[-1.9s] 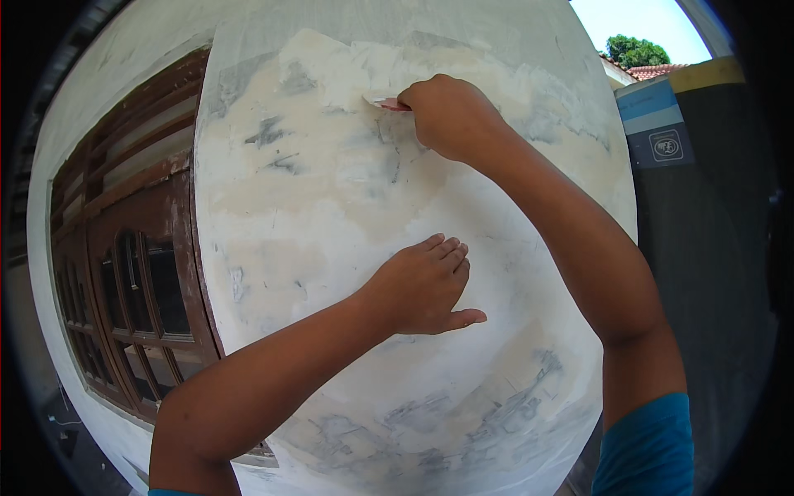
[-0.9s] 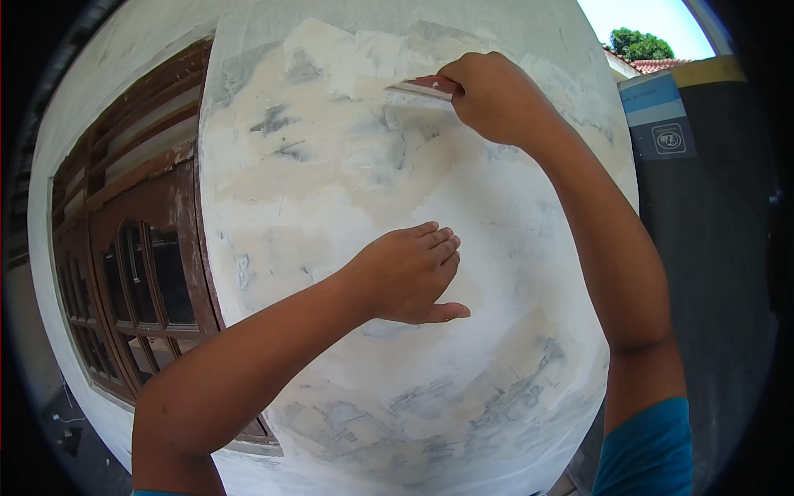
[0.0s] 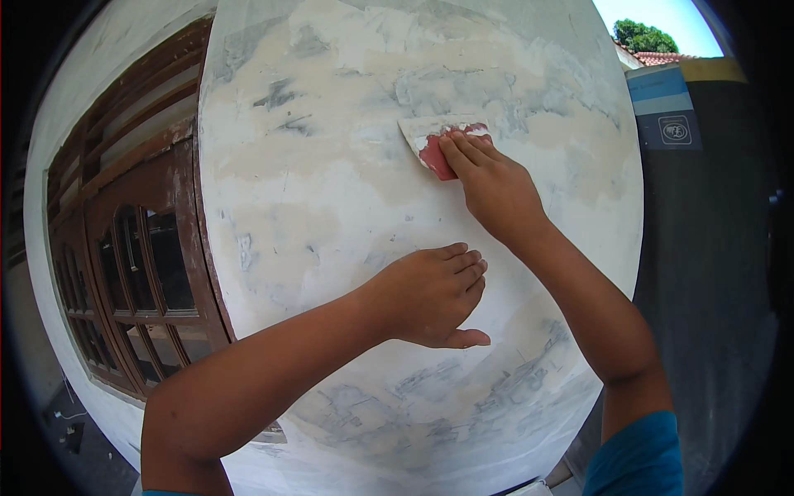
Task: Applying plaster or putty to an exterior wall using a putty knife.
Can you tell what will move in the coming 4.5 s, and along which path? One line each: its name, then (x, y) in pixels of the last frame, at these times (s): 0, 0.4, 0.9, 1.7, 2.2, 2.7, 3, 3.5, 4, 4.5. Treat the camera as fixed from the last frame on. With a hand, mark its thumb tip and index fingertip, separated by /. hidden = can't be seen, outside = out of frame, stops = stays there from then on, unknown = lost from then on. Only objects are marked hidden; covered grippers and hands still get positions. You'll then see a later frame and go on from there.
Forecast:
red putty knife: (442, 144) (494, 349) (488, 479) outside outside outside outside outside (546, 286) (433, 107)
left hand: (483, 338)/(475, 277) (411, 420)/(403, 383) (394, 479)/(412, 468) outside outside unknown
right hand: (472, 171)/(456, 140) (510, 376)/(506, 356) (500, 482)/(497, 473) outside outside outside outside outside (568, 289)/(560, 277) (436, 143)/(433, 117)

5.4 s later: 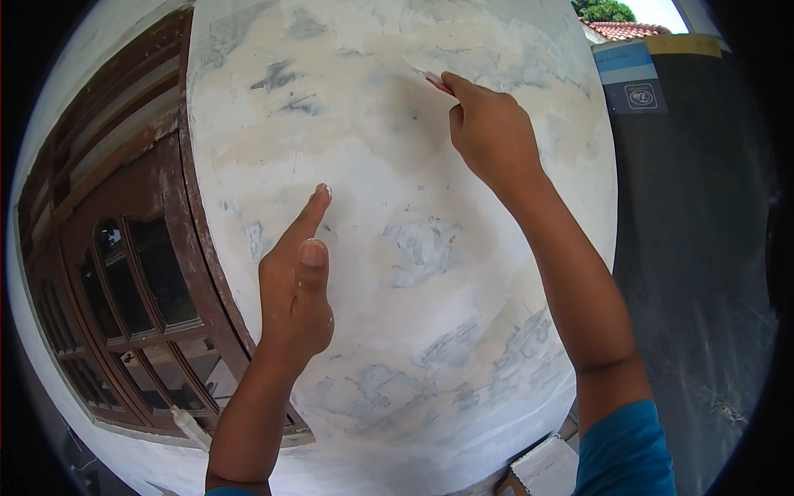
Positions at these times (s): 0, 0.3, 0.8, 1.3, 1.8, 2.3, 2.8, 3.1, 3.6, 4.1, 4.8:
red putty knife: (434, 81) (398, 191) (396, 178) (396, 193) (420, 213) (404, 203) (419, 215) (499, 43) (507, 45) (476, 35) (402, 160)
left hand: (313, 240)/(319, 197) (303, 232)/(314, 197) (354, 232)/(340, 194) (337, 241)/(342, 198) (338, 242)/(343, 198) (344, 250)/(344, 204) (343, 255)/(347, 208) (348, 253)/(354, 207) (346, 254)/(351, 206) (345, 253)/(352, 207) (339, 254)/(346, 208)
right hand: (463, 114)/(448, 92) (422, 203)/(407, 176) (424, 185)/(413, 163) (435, 190)/(414, 170) (449, 209)/(426, 190) (434, 203)/(410, 185) (446, 230)/(427, 200) (524, 79)/(509, 54) (529, 79)/(511, 53) (501, 74)/(480, 52) (435, 175)/(417, 152)

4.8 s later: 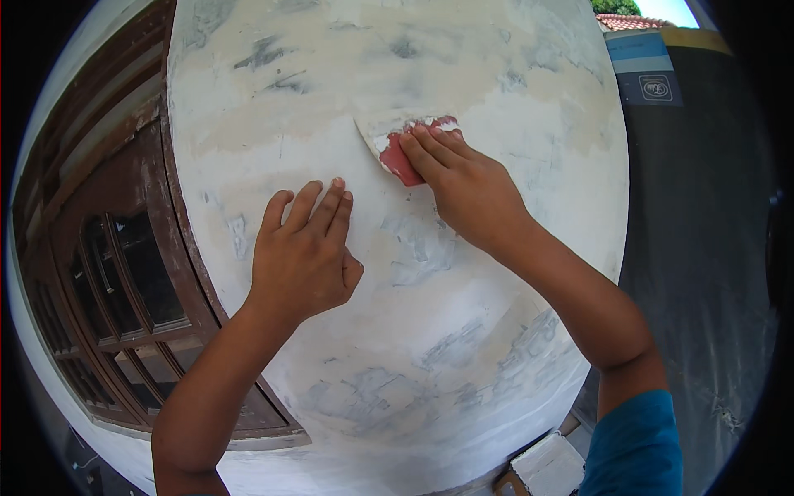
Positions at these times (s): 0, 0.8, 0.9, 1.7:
red putty knife: (404, 144) (522, 38) (512, 33) (460, 160)
left hand: (332, 249)/(340, 198) (345, 241)/(349, 192) (346, 240)/(349, 191) (334, 245)/(333, 197)
right hand: (442, 161)/(422, 135) (556, 74)/(536, 47) (543, 77)/(524, 50) (497, 157)/(471, 137)

